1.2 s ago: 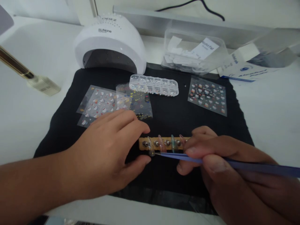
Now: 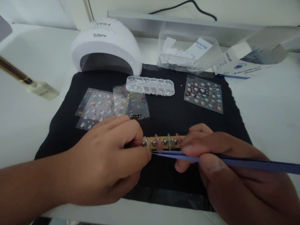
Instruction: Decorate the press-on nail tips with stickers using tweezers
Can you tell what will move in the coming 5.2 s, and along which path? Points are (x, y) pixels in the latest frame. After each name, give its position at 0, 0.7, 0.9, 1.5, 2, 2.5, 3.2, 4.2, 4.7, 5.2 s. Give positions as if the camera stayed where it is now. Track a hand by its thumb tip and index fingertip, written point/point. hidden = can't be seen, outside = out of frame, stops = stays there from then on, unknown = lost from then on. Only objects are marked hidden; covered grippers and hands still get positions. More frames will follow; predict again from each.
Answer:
blue-purple tweezers: (240, 163) (268, 135) (275, 126) hidden hidden outside outside hidden hidden hidden
clear sticker sheet with colorful hearts and doodles: (131, 103) (131, 103) (131, 103) (131, 103) (131, 103) (131, 103) (133, 104) (142, 107) hidden hidden
left hand: (136, 153)/(139, 164) (139, 154)/(156, 154) (139, 154)/(155, 156) (131, 137)/(143, 130) (151, 151)/(147, 135) (149, 151)/(147, 139) (132, 118)/(132, 89) (139, 108)/(138, 76) unknown
right hand: (195, 147)/(183, 154) (235, 110)/(239, 129) (244, 101)/(242, 119) unknown

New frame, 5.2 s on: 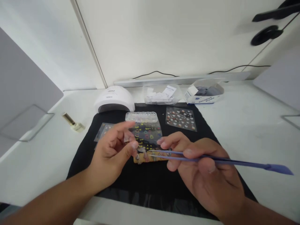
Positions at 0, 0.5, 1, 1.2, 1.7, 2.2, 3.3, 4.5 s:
blue-purple tweezers: (217, 161) (203, 162) (196, 168) (195, 169) (190, 169) (188, 169) (187, 171) (190, 176)
clear sticker sheet with colorful hearts and doodles: (146, 136) (147, 133) (147, 134) (147, 138) (145, 139) (146, 138) (145, 141) (145, 142)
left hand: (136, 141)/(133, 120) (148, 156)/(145, 144) (145, 158)/(146, 147) (145, 160)/(150, 147) (143, 158)/(150, 153) (144, 161)/(150, 154) (146, 162)/(152, 154) (148, 165)/(153, 159)
right hand: (206, 158)/(186, 157) (200, 166)/(182, 161) (205, 186)/(181, 167) (211, 191)/(186, 169) (203, 189)/(178, 169) (201, 189)/(176, 167) (194, 184)/(176, 173) (199, 197)/(185, 181)

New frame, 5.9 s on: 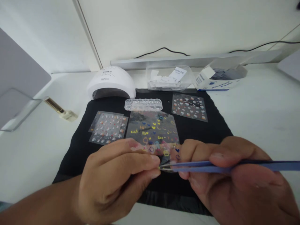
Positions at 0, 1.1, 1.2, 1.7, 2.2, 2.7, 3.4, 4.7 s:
blue-purple tweezers: hidden (237, 161) (237, 160) (234, 157) (231, 154) (229, 152) (234, 154) (231, 156)
left hand: (150, 164)/(157, 163) (147, 165)/(156, 163) (148, 166)/(156, 163) (145, 166)/(156, 168) (146, 168)/(156, 168) (150, 168)/(156, 165) (149, 165)/(154, 164) (147, 166)/(155, 165)

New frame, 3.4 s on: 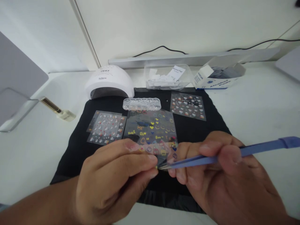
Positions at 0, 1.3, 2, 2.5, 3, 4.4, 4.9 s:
blue-purple tweezers: (232, 154) (229, 156) (236, 164) (232, 159) (229, 160) (244, 146) (237, 146)
clear sticker sheet with colorful hearts and doodles: (150, 136) (151, 136) (152, 138) (151, 138) (151, 137) (125, 110) (125, 110)
left hand: (146, 165)/(152, 164) (145, 166)/(153, 165) (132, 174)/(153, 170) (133, 173)/(153, 168) (141, 169)/(153, 167) (101, 142)/(108, 119) unknown
right hand: (229, 142)/(206, 153) (228, 146)/(207, 154) (253, 155)/(211, 154) (244, 144)/(217, 155) (225, 146)/(209, 157) (216, 131)/(199, 141) (224, 123)/(203, 134)

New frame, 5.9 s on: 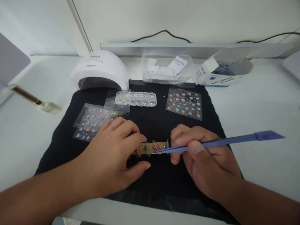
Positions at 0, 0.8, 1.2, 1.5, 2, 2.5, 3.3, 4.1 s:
blue-purple tweezers: (216, 143) (192, 145) (188, 145) (197, 147) (219, 153) (219, 153) (222, 152) (226, 154)
left hand: (143, 157)/(146, 144) (142, 150)/(144, 148) (143, 155)/(146, 147) (141, 152)/(151, 153) (148, 159)/(152, 161) (146, 156)/(149, 165) (143, 158)/(149, 163) (136, 156)/(150, 163)
right hand: (189, 139)/(176, 146) (181, 144)/(169, 148) (186, 148)/(174, 149) (204, 147)/(185, 156) (218, 145)/(194, 158) (224, 152)/(197, 163) (228, 143)/(199, 157) (226, 144)/(201, 157)

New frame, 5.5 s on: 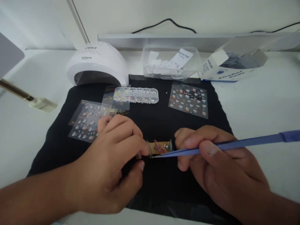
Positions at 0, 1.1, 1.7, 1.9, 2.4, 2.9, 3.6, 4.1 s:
blue-purple tweezers: (227, 146) (213, 141) (213, 141) (213, 141) (213, 141) (215, 141) (235, 132) (243, 123)
left hand: (137, 156)/(145, 160) (138, 162)/(145, 167) (137, 160)/(144, 168) (136, 161)/(143, 169) (137, 161)/(142, 169) (137, 161)/(143, 168) (138, 160)/(154, 160) (108, 107)/(112, 95)
right hand: (201, 138)/(187, 147) (181, 133)/(178, 147) (178, 132)/(177, 148) (179, 132)/(177, 147) (179, 132)/(178, 148) (181, 133)/(181, 148) (216, 120)/(201, 134) (239, 111)/(209, 124)

